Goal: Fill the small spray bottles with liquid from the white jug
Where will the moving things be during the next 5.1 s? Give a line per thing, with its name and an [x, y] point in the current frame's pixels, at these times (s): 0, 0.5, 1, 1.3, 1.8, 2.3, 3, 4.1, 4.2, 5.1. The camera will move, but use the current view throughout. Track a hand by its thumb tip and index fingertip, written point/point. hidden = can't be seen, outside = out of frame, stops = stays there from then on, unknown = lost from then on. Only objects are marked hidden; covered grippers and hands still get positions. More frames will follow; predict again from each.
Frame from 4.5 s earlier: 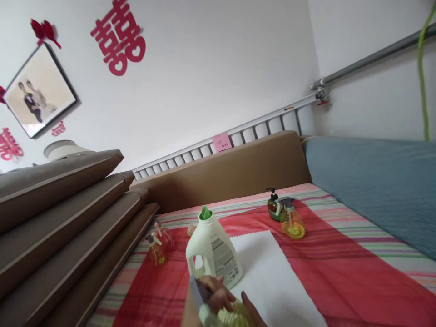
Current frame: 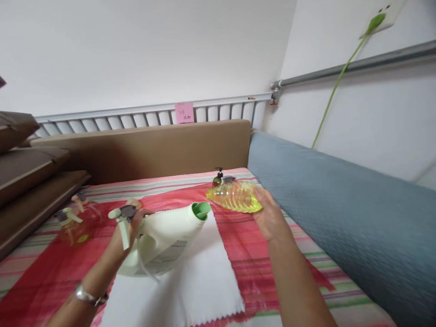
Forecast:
white detergent jug: hidden [164, 240] [166, 240] [166, 241] [168, 241] [169, 241] [172, 242] [152, 216] [150, 213] [150, 213]
yellow ribbed spray bottle: [237, 197] [239, 200] [241, 201] [240, 200] [236, 204] [232, 214] [243, 208] [226, 202] [223, 206] [174, 250]
pale green and dark gray spray head: hidden [125, 219] [124, 220] [123, 222] [126, 224] [128, 229] [129, 232] hidden hidden outside
right hand: [254, 188]/[252, 185] [252, 192]/[254, 185] [250, 196]/[258, 181] [246, 198]/[257, 179] [235, 217]/[245, 182] [228, 234]/[236, 194] [246, 211]/[257, 181] [239, 196]/[230, 192] [236, 199]/[226, 196] [192, 235]/[188, 229]

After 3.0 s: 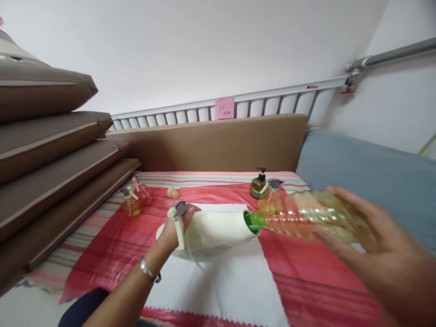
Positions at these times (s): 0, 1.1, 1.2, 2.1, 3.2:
white detergent jug: [211, 233] [197, 205] stops
yellow ribbed spray bottle: [310, 218] [276, 207] [272, 210] [215, 242] [194, 255]
pale green and dark gray spray head: [178, 215] hidden hidden [108, 240] [147, 234]
right hand: [318, 222]/[334, 189] [296, 202]/[282, 196] [291, 205]/[276, 200] [235, 233]/[229, 226] [213, 242]/[199, 244]

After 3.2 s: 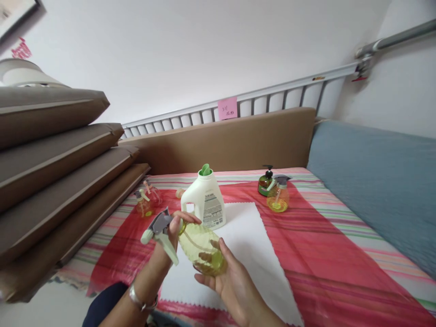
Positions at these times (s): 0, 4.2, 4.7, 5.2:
yellow ribbed spray bottle: [202, 249] hidden [134, 220] [134, 220]
pale green and dark gray spray head: [159, 229] hidden hidden [123, 206]
yellow ribbed spray bottle: [278, 199] [273, 197] [273, 199] [201, 257]
gray and green spray head: [280, 181] [282, 183] [293, 185] [235, 224]
right hand: [221, 237]/[207, 239] [278, 190]/[284, 187] [284, 192]/[285, 190] [224, 267]/[219, 234]

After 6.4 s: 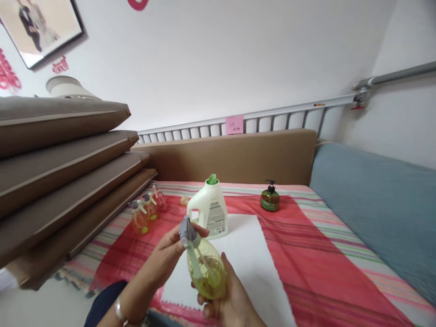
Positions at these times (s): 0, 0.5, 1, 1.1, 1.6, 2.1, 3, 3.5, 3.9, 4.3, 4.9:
yellow ribbed spray bottle: [206, 270] [205, 261] [206, 261] [205, 261] [204, 260] [203, 258] [203, 258] [209, 257] [240, 239] [245, 233] [276, 223]
gray and green spray head: [189, 234] [186, 224] [182, 221] [179, 221] [174, 224] [172, 222] [158, 221] [115, 220] [170, 207] [181, 199] [180, 192]
left hand: [189, 238]/[201, 229] [189, 231]/[192, 216] [189, 233]/[195, 224] [189, 234]/[194, 225] [187, 234]/[189, 228] [189, 231]/[187, 222] [175, 222]/[175, 216] [127, 211]/[138, 216] [173, 199]/[184, 197] [187, 194]/[194, 196] [187, 193]/[193, 199]
right hand: [220, 252]/[196, 265] [222, 255]/[209, 250] [219, 256]/[208, 252] [219, 256]/[208, 252] [219, 257]/[207, 250] [219, 257]/[210, 246] [217, 255]/[208, 250] [223, 251]/[211, 251] [253, 240]/[240, 237] [258, 235]/[244, 231] [297, 228]/[282, 219]

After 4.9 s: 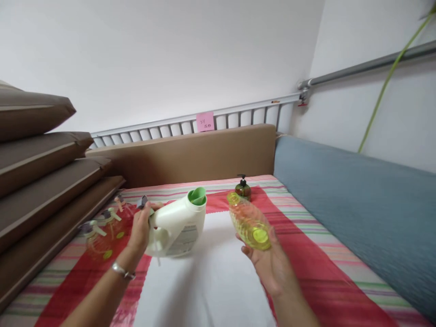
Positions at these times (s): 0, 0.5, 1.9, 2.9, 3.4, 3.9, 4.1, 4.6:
white detergent jug: [176, 227] [186, 248] [192, 248] [192, 249] [194, 252] [196, 250] [192, 251] [184, 249]
yellow ribbed spray bottle: [249, 223] [267, 228] [276, 230] [268, 228] [260, 236] [267, 236] [270, 233] [262, 224]
gray and green spray head: [144, 204] [162, 210] [167, 211] [169, 213] [172, 215] [169, 217] [164, 217] [154, 217]
left hand: [153, 204]/[162, 210] [171, 211]/[176, 218] [176, 212]/[181, 222] [177, 214]/[184, 223] [180, 216]/[185, 227] [175, 218]/[182, 227] [173, 217]/[180, 227] [162, 218]/[170, 227]
right hand: [268, 225]/[254, 216] [294, 227]/[281, 215] [289, 234]/[306, 212] [268, 242]/[286, 207] [259, 251]/[270, 214] [266, 244]/[284, 211] [276, 245]/[296, 211] [288, 221]/[277, 208]

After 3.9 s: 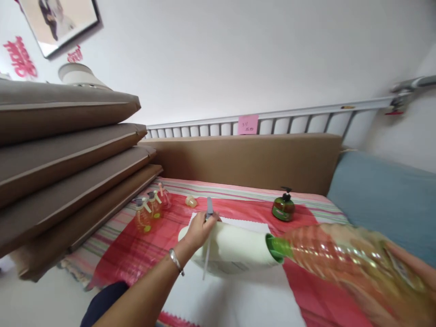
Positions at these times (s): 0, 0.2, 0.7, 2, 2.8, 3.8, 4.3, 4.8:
white detergent jug: [235, 249] [231, 248] [224, 244] [216, 207] stops
yellow ribbed spray bottle: [347, 262] [352, 259] [327, 247] [223, 244] [215, 247] [209, 292] [216, 287] [216, 287]
gray and green spray head: [210, 210] [206, 209] [197, 206] [190, 196] [154, 215] [144, 213] [157, 218] [156, 220]
left hand: [217, 213]/[220, 223] [215, 211]/[219, 223] [205, 210]/[210, 220] [194, 192]/[198, 197] [165, 215]/[167, 215] [158, 212]/[160, 210] [172, 216]/[177, 214] [170, 218]/[175, 217]
right hand: [338, 271]/[368, 241] [355, 276]/[390, 246] [368, 254]/[348, 236] [259, 252]/[253, 246] [221, 255]/[217, 235] [218, 324]/[218, 270] [221, 320]/[224, 267] [221, 320]/[224, 268]

